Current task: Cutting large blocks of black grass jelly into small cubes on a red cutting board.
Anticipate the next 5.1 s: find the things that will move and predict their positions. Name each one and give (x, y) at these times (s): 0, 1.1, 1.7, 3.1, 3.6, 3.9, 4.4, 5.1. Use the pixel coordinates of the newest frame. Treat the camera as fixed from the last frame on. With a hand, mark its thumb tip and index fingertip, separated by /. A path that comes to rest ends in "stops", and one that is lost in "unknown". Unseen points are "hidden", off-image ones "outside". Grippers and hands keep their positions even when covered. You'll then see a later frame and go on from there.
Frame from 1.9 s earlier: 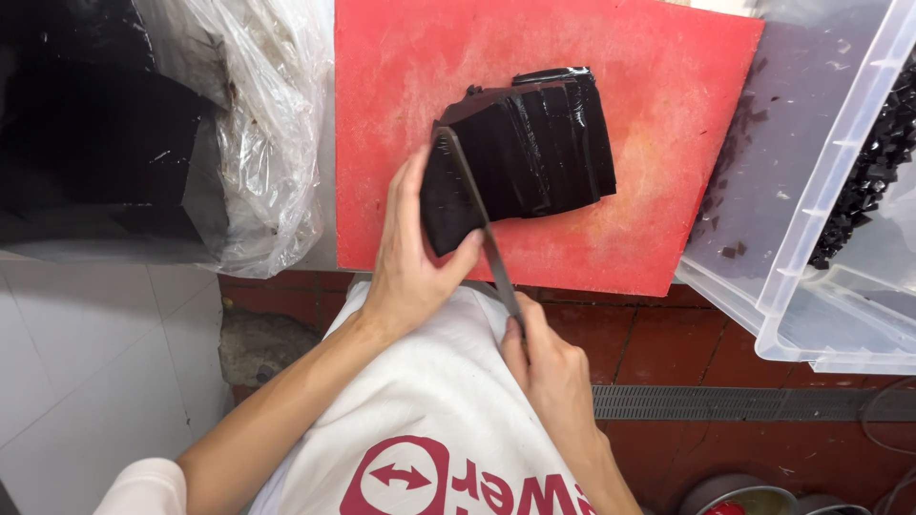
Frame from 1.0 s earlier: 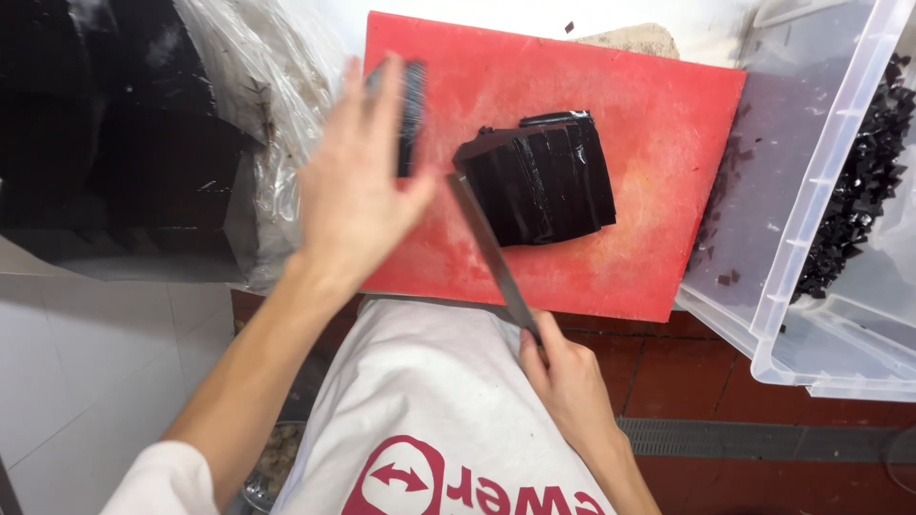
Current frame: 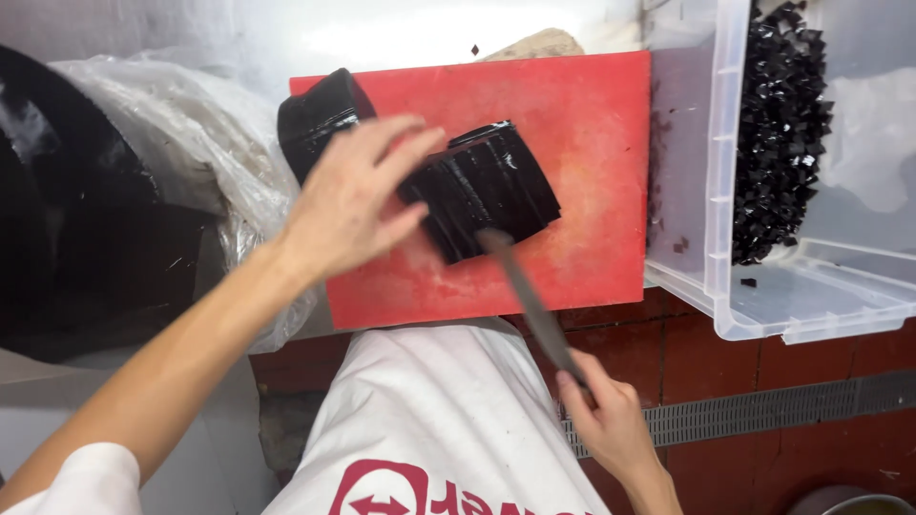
wooden-handled knife: (537, 315) (576, 245) (574, 233) (581, 231) (579, 232) (583, 231) (581, 232) (576, 207)
main stack of black grass jelly slices: (484, 190) (521, 205) (510, 200) (506, 186) (522, 205) (532, 210) (534, 197) (508, 192)
left hand: (418, 216)/(437, 133) (475, 210)/(540, 193) (449, 219)/(475, 212) (443, 244)/(456, 188) (471, 224)/(504, 197) (501, 221)/(514, 205) (508, 205)/(565, 193) (472, 226)/(437, 181)
right hand: (564, 379)/(562, 350) (579, 310)/(586, 286) (577, 303)/(583, 279) (573, 292)/(575, 279) (576, 296)/(581, 276) (579, 294)/(582, 274) (585, 290)/(596, 265) (587, 274)/(597, 235)

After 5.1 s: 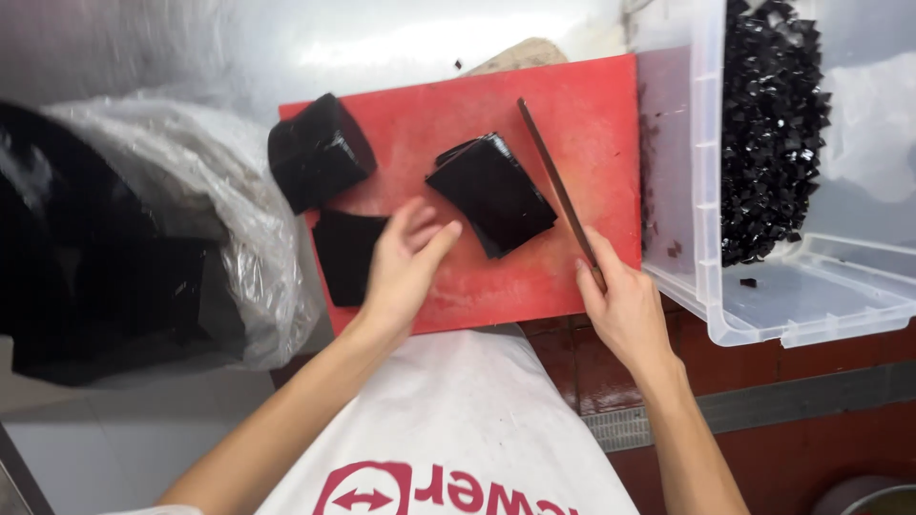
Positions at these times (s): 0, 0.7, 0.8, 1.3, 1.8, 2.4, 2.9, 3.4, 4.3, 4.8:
wooden-handled knife: (564, 200) (528, 270) (544, 253) (527, 262) (527, 253) (524, 243) (509, 254) (517, 242) (510, 254) (507, 242)
main stack of black grass jelly slices: (492, 195) (479, 229) (480, 226) (494, 235) stops
left hand: (458, 233)/(421, 191) (479, 246)/(437, 201) (477, 246)/(435, 195) (499, 254)/(499, 209) (501, 258)/(495, 200) (497, 251)/(488, 201) (492, 250)/(483, 201) (487, 250)/(483, 199) (485, 250)/(476, 203) (488, 250)/(475, 199)
right hand: (582, 267)/(588, 227) (535, 330)/(540, 288) (545, 328)/(559, 288) (534, 344)/(546, 305) (530, 320)/(540, 315) (531, 323)/(536, 301) (514, 321)/(523, 311) (532, 310)/(534, 283) (517, 328)/(525, 301) (512, 303)/(517, 298)

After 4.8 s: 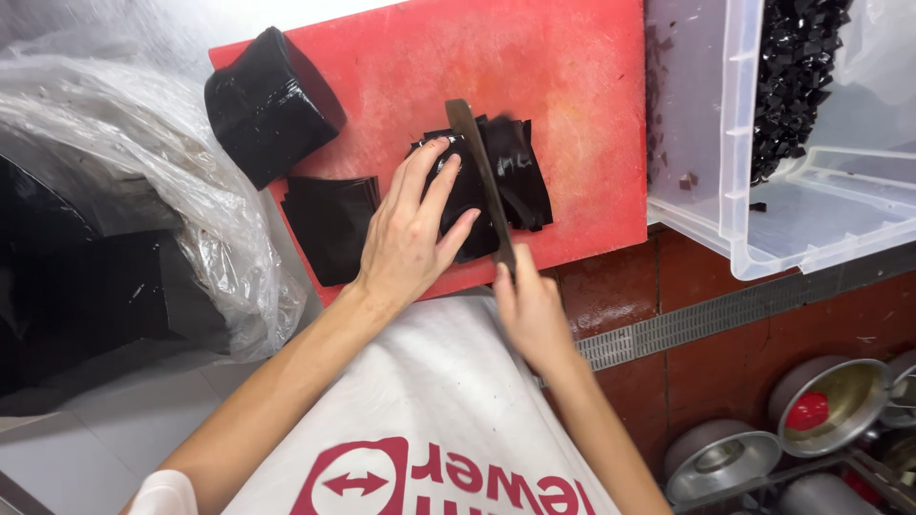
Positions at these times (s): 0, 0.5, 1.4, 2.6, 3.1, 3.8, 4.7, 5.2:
wooden-handled knife: (490, 200) (497, 214) (508, 236) (515, 257) (520, 257) (503, 259) (506, 233) (510, 241)
left hand: (471, 214)/(452, 157) (483, 182)/(485, 138) (487, 188)/(518, 160) (500, 234)/(489, 217) (549, 220)/(484, 213) (507, 177)/(506, 185) (456, 211)/(434, 151) (460, 197)/(443, 142)
right hand: (499, 267)/(504, 260) (524, 273)/(525, 246) (529, 287)/(531, 261) (527, 289)/(532, 259) (534, 287)/(537, 256) (540, 321)/(547, 284) (524, 312)/(530, 270) (521, 314)/(529, 273)

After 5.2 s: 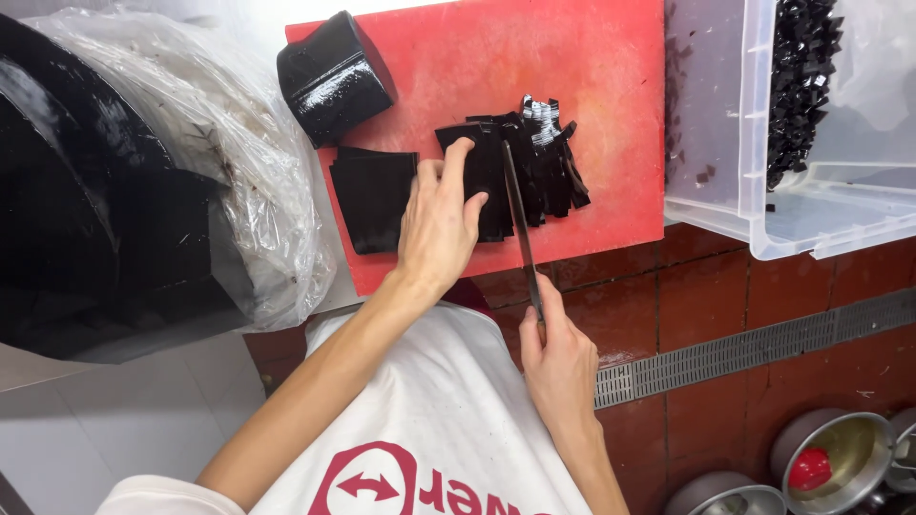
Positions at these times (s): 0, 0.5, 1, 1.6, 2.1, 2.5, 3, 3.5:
wooden-handled knife: (522, 240) (523, 229) (507, 207) (515, 225) (488, 197) (476, 203) (507, 230) (508, 222)
large round block of black grass jelly: (100, 207) (100, 207) (100, 207) (70, 237) (120, 225) stops
left hand: (479, 194)/(468, 140) (487, 183)/(480, 143) (480, 180)/(470, 141) (163, 269)/(34, 268) (168, 267)/(64, 245) (457, 230)/(447, 187) (481, 225)/(465, 180) (475, 209)/(451, 162)
right hand: (530, 313)/(539, 272) (526, 311)/(539, 272) (518, 297)/(528, 259) (531, 300)/(540, 269) (516, 271)/(522, 245) (504, 271)/(509, 241) (519, 265)/(512, 252) (535, 287)/(537, 257)

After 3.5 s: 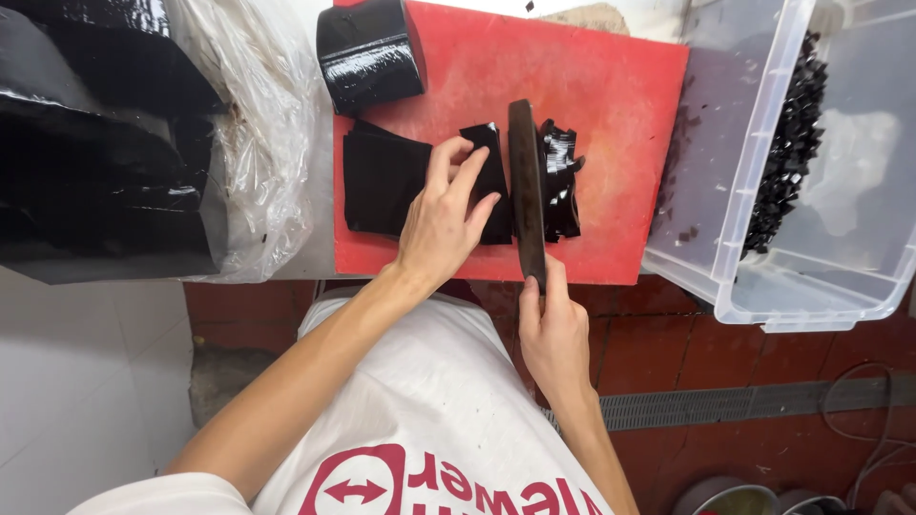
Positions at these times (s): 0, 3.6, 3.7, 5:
wooden-handled knife: (528, 215) (549, 156) stops
large round block of black grass jelly: (103, 143) (103, 143) (103, 143) outside
clear plastic bag: (265, 143) hidden (33, 162) outside
right hand: (530, 282)/(536, 256) (247, 216)/(284, 202) (245, 203)/(276, 195) outside

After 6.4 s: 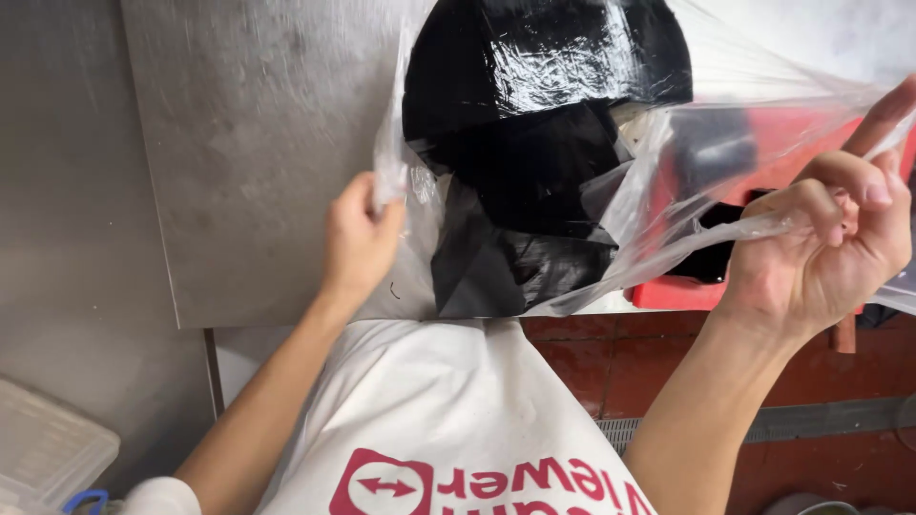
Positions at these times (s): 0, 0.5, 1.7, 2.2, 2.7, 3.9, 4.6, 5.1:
wooden-handled knife: (844, 332) (844, 332) (844, 332) (844, 332) (844, 332) outside outside (876, 327)
large round block of black grass jelly: (537, 136) (547, 123) (596, 103) (618, 48) (556, 73) stops
clear plastic bag: (630, 200) (539, 182) (609, 115) (575, 95) (524, 77) (597, 139) stops
left hand: (401, 201)/(398, 187) (315, 144)/(323, 122) outside outside (273, 17)/(309, 34) (913, 258)/outside (810, 281)/(813, 270) (899, 223)/(908, 205)
right hand: (901, 171)/(900, 139) outside unknown

